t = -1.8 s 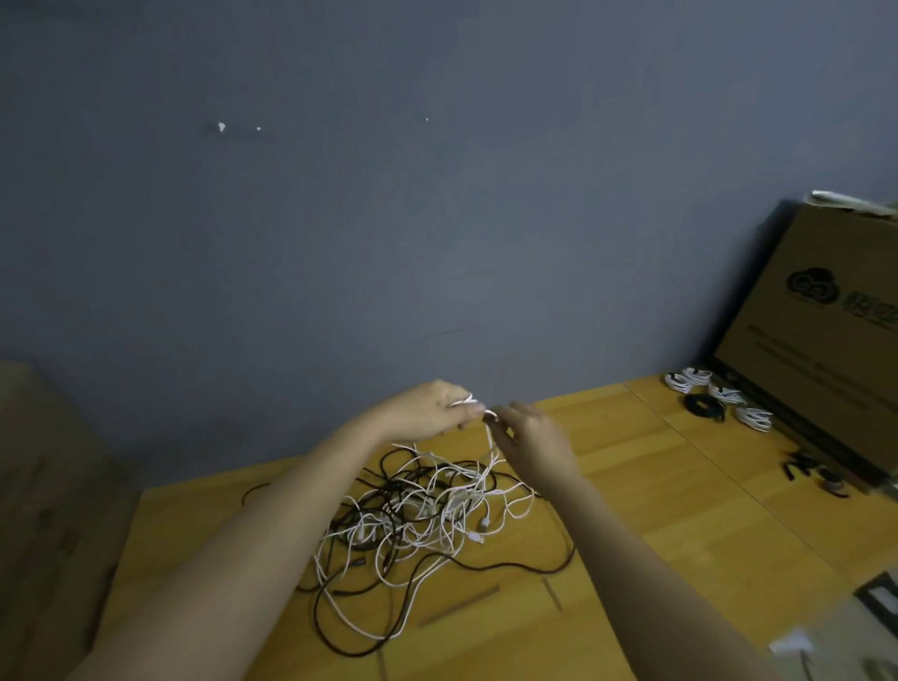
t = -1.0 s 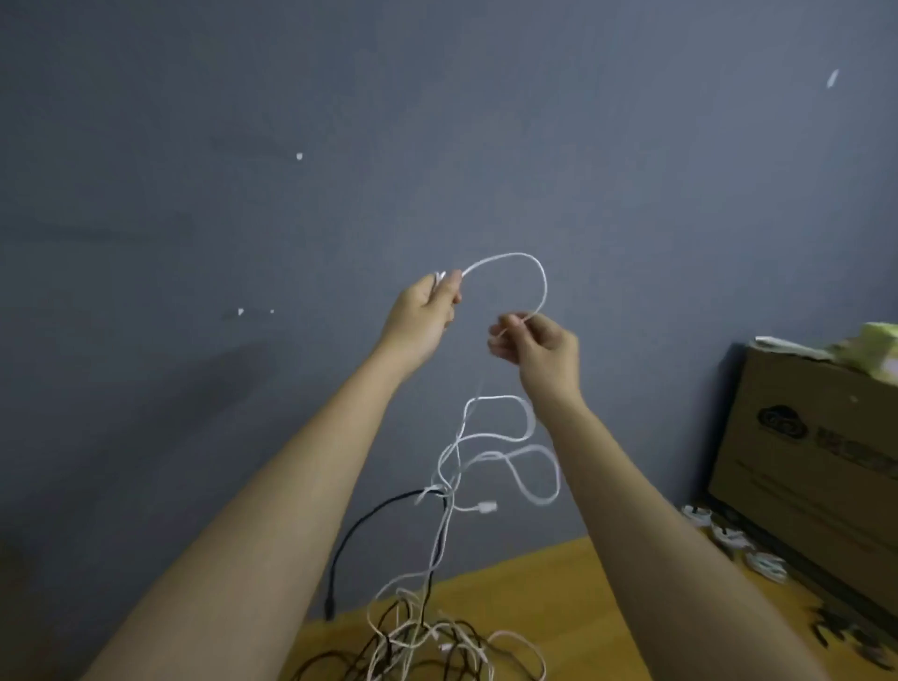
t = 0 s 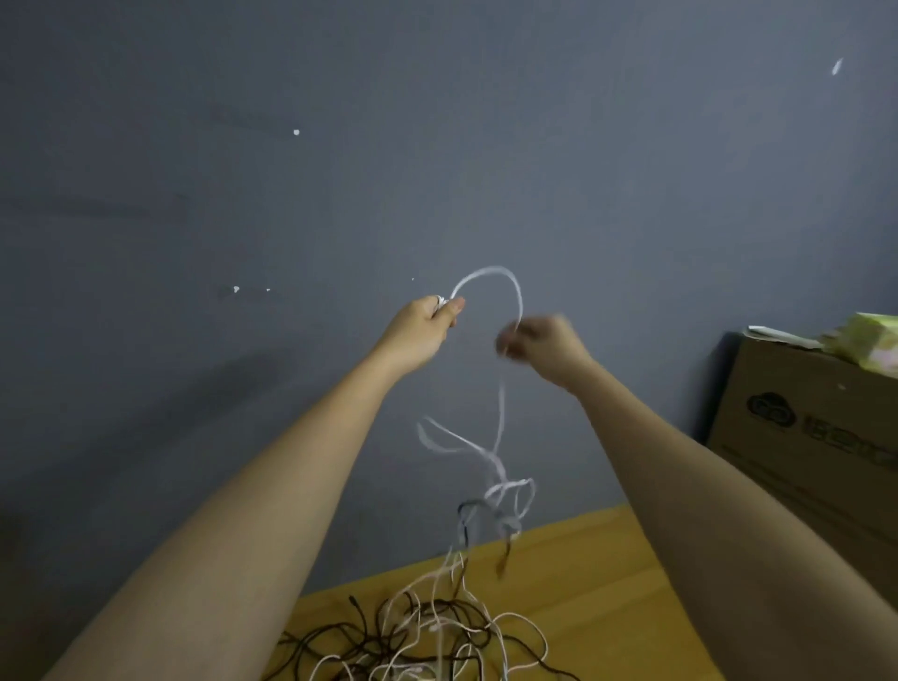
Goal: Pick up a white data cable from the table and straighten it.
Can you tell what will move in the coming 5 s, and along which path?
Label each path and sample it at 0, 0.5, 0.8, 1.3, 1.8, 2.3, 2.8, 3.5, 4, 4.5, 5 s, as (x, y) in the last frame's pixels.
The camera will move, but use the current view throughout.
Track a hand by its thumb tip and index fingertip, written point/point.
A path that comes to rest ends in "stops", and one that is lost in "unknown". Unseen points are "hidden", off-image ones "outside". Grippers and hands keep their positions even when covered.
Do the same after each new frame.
white data cable: (498, 271) (505, 283) (512, 289) (482, 351) (443, 384) (483, 469) (436, 426) (485, 447) (466, 427) (455, 469) (466, 515)
left hand: (458, 296)/(448, 326) (462, 314)/(453, 343) (470, 323)/(460, 350) (472, 378)/(450, 389) (463, 391)/(458, 403) (484, 455)/(472, 482) (409, 396)/(407, 423) (479, 407)/(476, 438) (484, 425)/(494, 450) (482, 502)/(457, 491) (478, 520)/(463, 547)
right hand: (514, 343)/(505, 351) (534, 357)/(519, 361) (535, 337)/(522, 345) (559, 346)/(539, 351) (450, 495)/(443, 493) (483, 549)/(486, 558) (536, 585)/(538, 585) (480, 516)/(471, 500) (460, 519)/(447, 520) (495, 549)/(493, 553) (498, 545)/(497, 531)

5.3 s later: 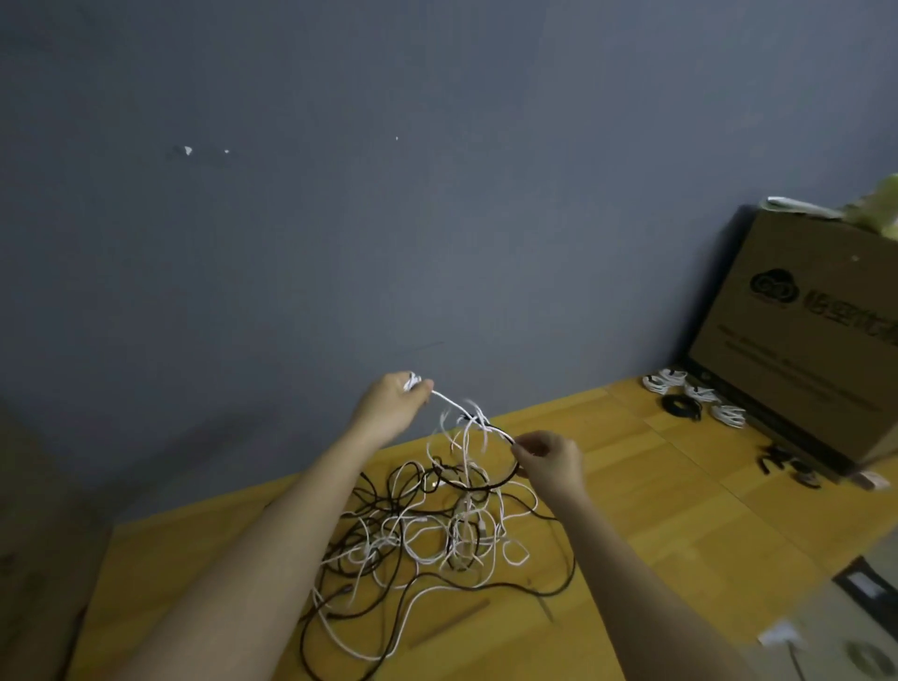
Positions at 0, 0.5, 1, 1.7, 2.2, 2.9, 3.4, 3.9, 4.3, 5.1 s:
white data cable: (435, 393) (420, 336) (481, 328) (432, 373) (440, 408) (381, 347) (447, 345) (422, 386) (444, 377) (546, 369)
left hand: (425, 380)/(419, 404) (391, 319)/(396, 345) (481, 315)/(477, 343) (430, 324)/(442, 345) (470, 423)/(447, 432) (389, 346)/(379, 364) (460, 345)/(447, 364) (434, 381)/(428, 400) (443, 371)/(446, 383) (529, 334)/(534, 364)
right hand: (517, 448)/(514, 447) (560, 468)/(559, 466) (476, 410)/(467, 411) (449, 438)/(440, 418) (463, 452)/(467, 439) (566, 451)/(560, 447) (474, 424)/(471, 412) (481, 439)/(484, 421) (466, 401)/(455, 389) (548, 362)/(535, 367)

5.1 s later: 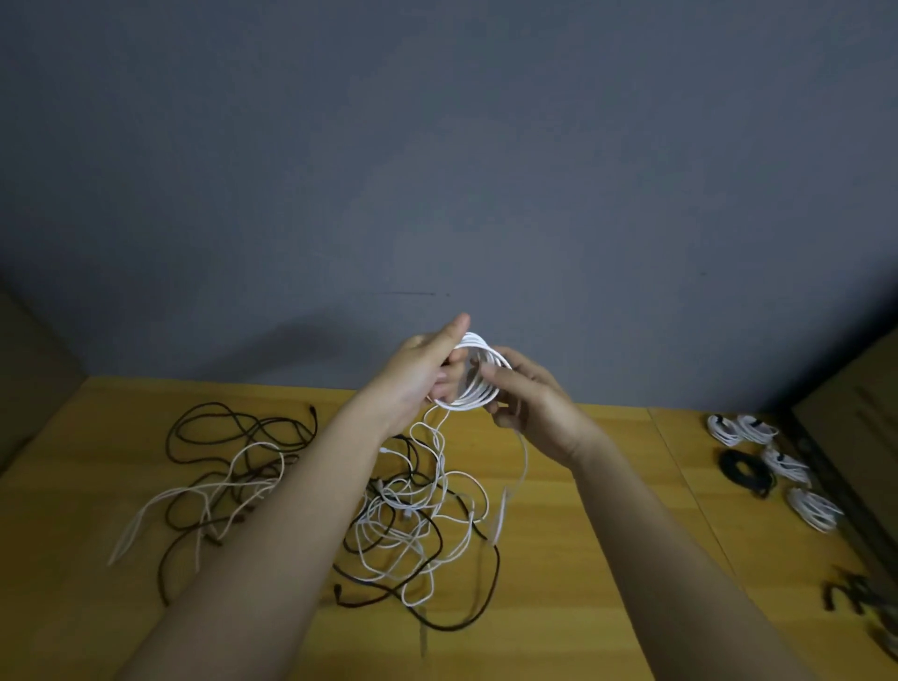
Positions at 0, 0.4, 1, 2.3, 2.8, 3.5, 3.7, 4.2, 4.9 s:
white data cable: (474, 372) (496, 395) (423, 383) (243, 372) (280, 296) outside outside (371, 38) (218, 366)
left hand: (468, 315)/(452, 360) (494, 349)/(488, 391) (408, 335)/(393, 382) (266, 380)/(265, 391) (300, 298)/(279, 319) outside unknown
right hand: (479, 364)/(465, 364) (502, 367)/(480, 379) (474, 331)/(454, 347) (344, 476)/(343, 484) (426, 349)/(410, 351) outside outside (387, 296)/(338, 297) (395, 207)/(383, 229)

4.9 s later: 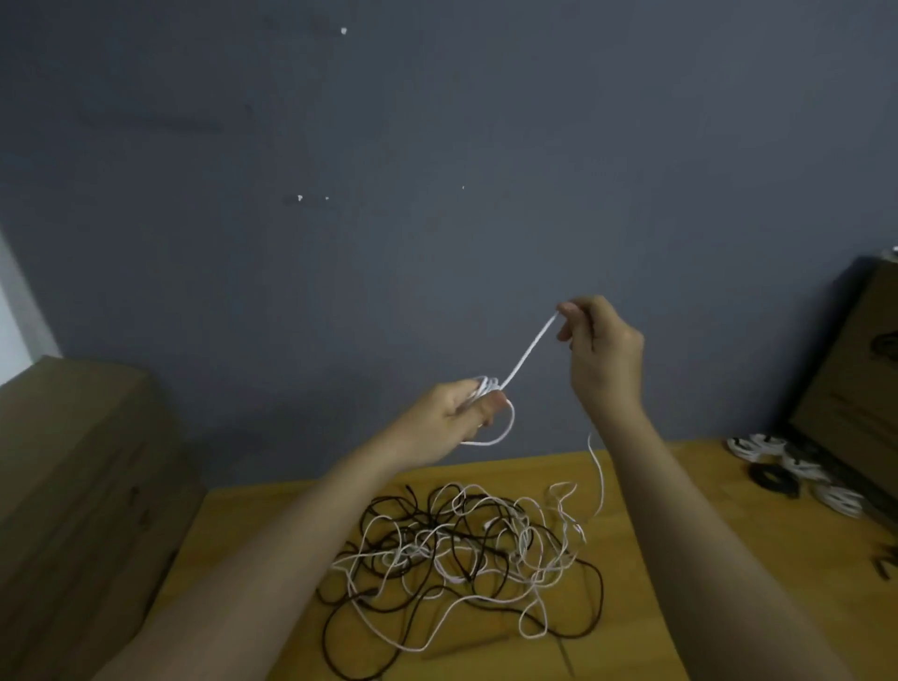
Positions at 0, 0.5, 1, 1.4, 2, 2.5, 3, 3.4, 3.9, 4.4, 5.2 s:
white data cable: (490, 397) (398, 426) (403, 409) (393, 414) (407, 394) (412, 444) (449, 375) (452, 253) (446, 145) (475, 268) (398, 378)
left hand: (500, 391)/(490, 420) (388, 398)/(386, 421) (425, 423)/(409, 424) (418, 436)/(396, 435) (380, 364)/(396, 386) (438, 468)/(415, 469) (445, 354)/(433, 374) (445, 226)/(436, 250) (433, 111)/(433, 150) (497, 264)/(466, 284) (413, 381)/(407, 393)
right hand: (570, 305)/(560, 316) (410, 463)/(395, 482) (419, 479)/(399, 487) (452, 466)/(455, 476) (444, 470)/(430, 480) (465, 487)/(459, 483) (464, 441)/(470, 438) (539, 332)/(549, 348) (595, 219)/(603, 224) (469, 391)/(464, 376) (397, 502)/(395, 492)

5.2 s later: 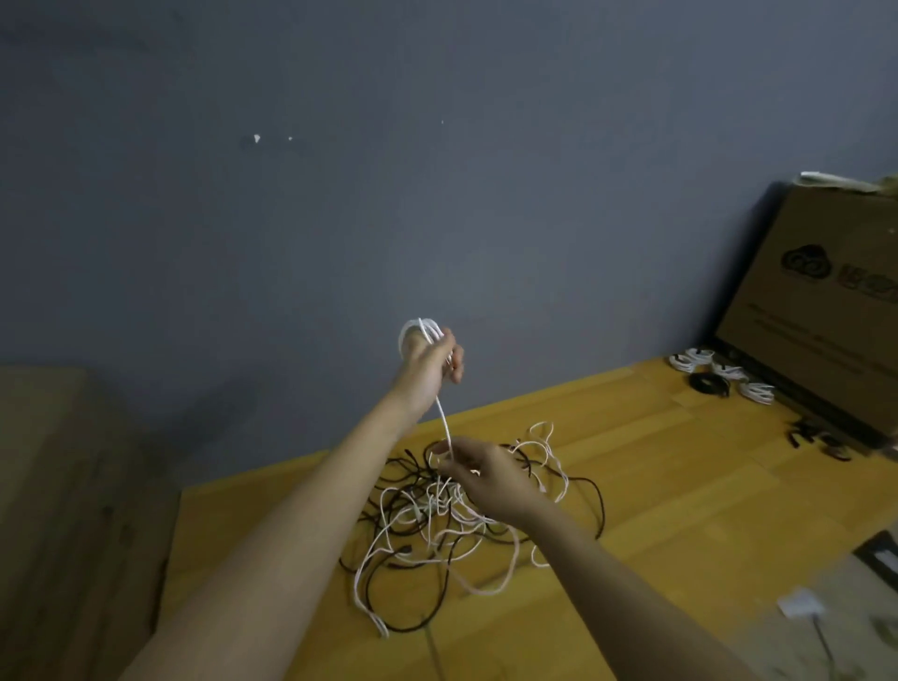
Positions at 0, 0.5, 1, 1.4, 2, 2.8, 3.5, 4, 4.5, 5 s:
white data cable: (425, 336) (455, 475) (388, 403) (444, 394) (451, 286) (470, 281) (443, 367) (465, 420) (447, 355) (423, 390)
left hand: (444, 337)/(447, 350) (483, 504)/(448, 490) (398, 394)/(393, 417) (457, 387)/(456, 406) (458, 265)/(465, 295) (439, 224)/(456, 267) (469, 364)/(460, 368) (477, 393)/(463, 419) (450, 330)/(453, 358) (461, 404)/(438, 395)
right hand: (442, 460)/(435, 451) (474, 486)/(486, 487) (561, 507)/(561, 516) (528, 463)/(527, 439) (577, 261)/(566, 263) (502, 340)/(499, 346) (472, 394)/(500, 380) (499, 396)/(488, 407) (455, 442)/(443, 449) (460, 423)/(458, 436)

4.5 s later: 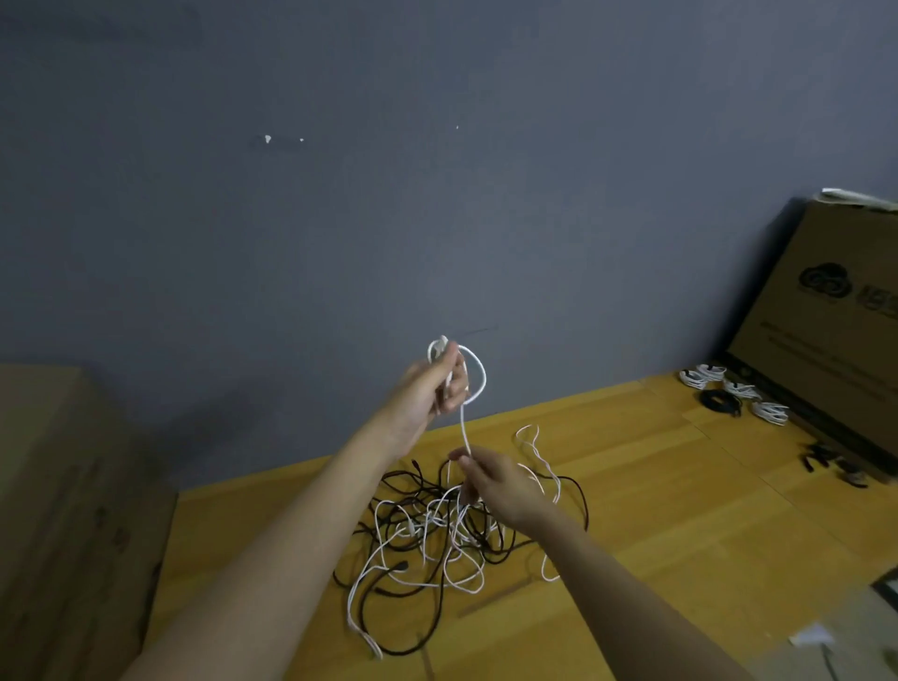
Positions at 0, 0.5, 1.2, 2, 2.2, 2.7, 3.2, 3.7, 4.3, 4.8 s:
white data cable: (455, 368) (428, 403) (466, 449) (469, 447) (473, 437) (483, 418) (486, 429) (517, 437) (728, 472) (846, 455)
left hand: (459, 343)/(461, 373) (467, 419)/(443, 408) (463, 411)/(458, 449) (482, 406)/(483, 434) (471, 389)/(478, 435) (467, 396)/(477, 433) (475, 375)/(475, 430) (500, 394)/(516, 423) (704, 412)/(723, 476) (799, 405)/(834, 456)
right hand: (459, 458)/(447, 465) (465, 439)/(462, 452) (483, 421)/(463, 420) (470, 414)/(463, 422) (485, 405)/(464, 409) (498, 394)/(490, 415) (487, 388)/(486, 381) (533, 404)/(520, 411) (732, 438)/(723, 452) (849, 423)/(839, 430)

